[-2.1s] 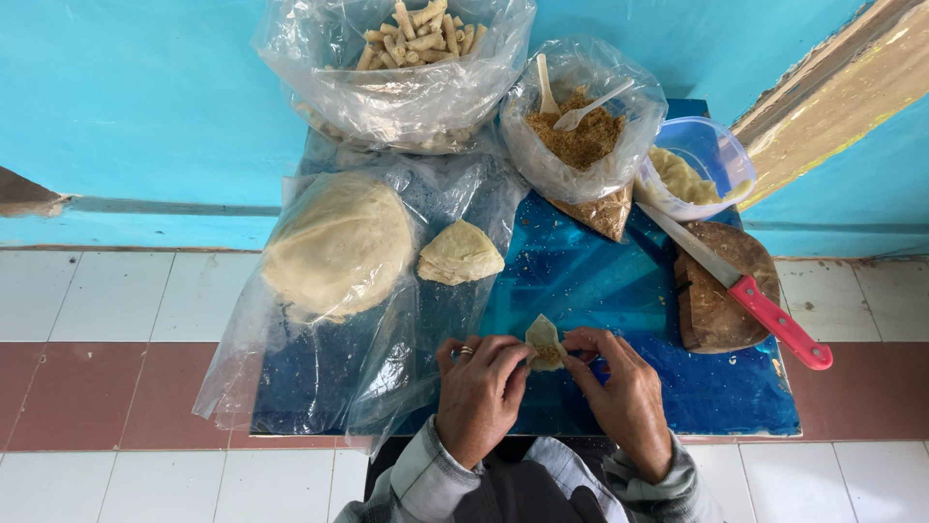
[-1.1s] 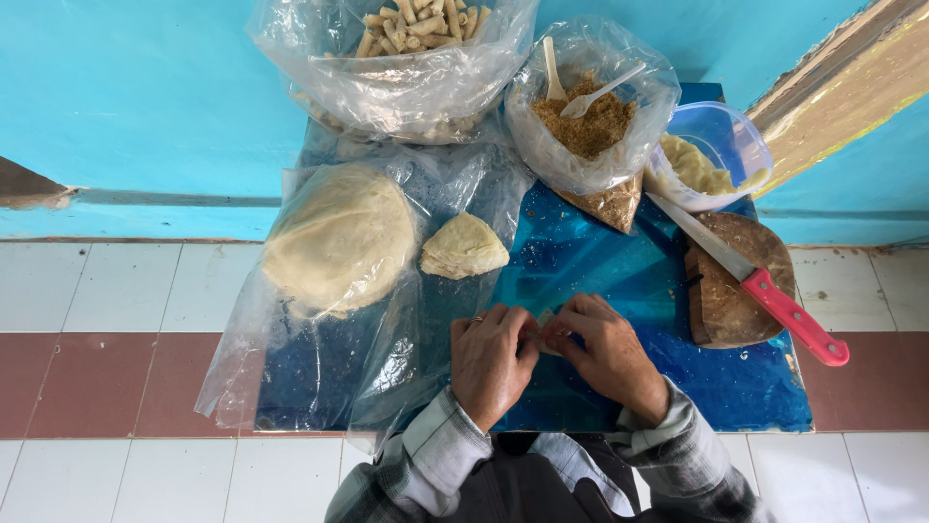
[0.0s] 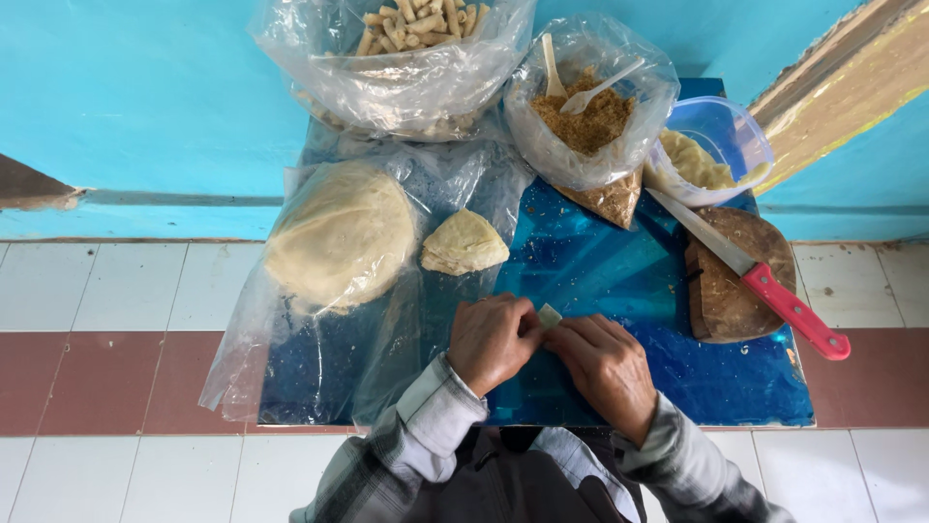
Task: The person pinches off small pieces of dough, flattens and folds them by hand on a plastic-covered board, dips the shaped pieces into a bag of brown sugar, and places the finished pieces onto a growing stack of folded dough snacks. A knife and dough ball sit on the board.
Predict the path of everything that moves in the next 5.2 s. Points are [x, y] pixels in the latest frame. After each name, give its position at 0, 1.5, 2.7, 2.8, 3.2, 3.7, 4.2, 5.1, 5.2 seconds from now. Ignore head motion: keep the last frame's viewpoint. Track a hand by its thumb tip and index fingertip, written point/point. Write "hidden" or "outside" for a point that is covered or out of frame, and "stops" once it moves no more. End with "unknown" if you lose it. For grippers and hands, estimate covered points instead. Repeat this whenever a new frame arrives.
plain triangular dough wrapper: hidden hidden hidden hidden hidden [484, 226] [533, 188] [558, 356] [558, 356]
left hand: [539, 329]/[529, 329] [533, 326]/[540, 319] [468, 271]/[464, 246] [465, 270]/[467, 249] [451, 260]/[460, 249] [489, 278]/[486, 237] [482, 285]/[476, 243] [520, 382]/[528, 361] [519, 386]/[527, 365]
right hand: [557, 349]/[553, 336] [578, 338]/[559, 304] [495, 246]/[489, 233] [495, 252]/[493, 235] [494, 237]/[492, 230] [488, 216]/[492, 208] [563, 168]/[552, 169] [692, 196]/[712, 188] [692, 200]/[713, 189]

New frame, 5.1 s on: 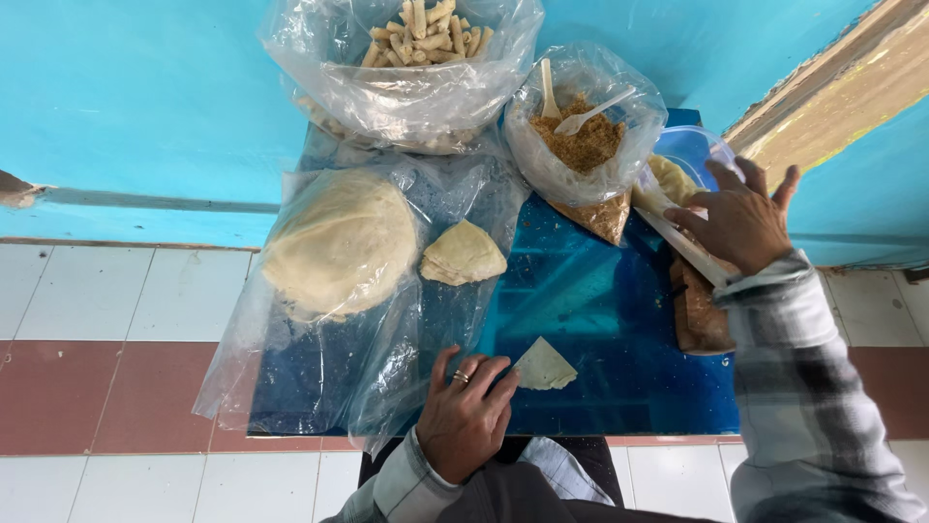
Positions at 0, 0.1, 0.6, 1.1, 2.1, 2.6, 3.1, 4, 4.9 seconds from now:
plain triangular dough wrapper: [544, 368] [544, 368] [543, 370] [539, 372] [528, 427] [525, 411] [528, 318] [534, 358] [543, 364]
left hand: [507, 394]/[515, 373] [506, 398]/[514, 377] [523, 396]/[525, 380] [521, 357]/[517, 357] [527, 419]/[521, 382] [527, 400]/[520, 363] [512, 327]/[530, 295] [522, 404]/[526, 376] [536, 417]/[539, 391]
right hand: [667, 219]/[684, 212] [667, 222]/[685, 213] [578, 389]/[581, 353] [603, 391]/[607, 362] [547, 430]/[550, 374] [556, 405]/[553, 347] [542, 321]/[550, 298] [582, 354]/[546, 326] [589, 364]/[547, 354]

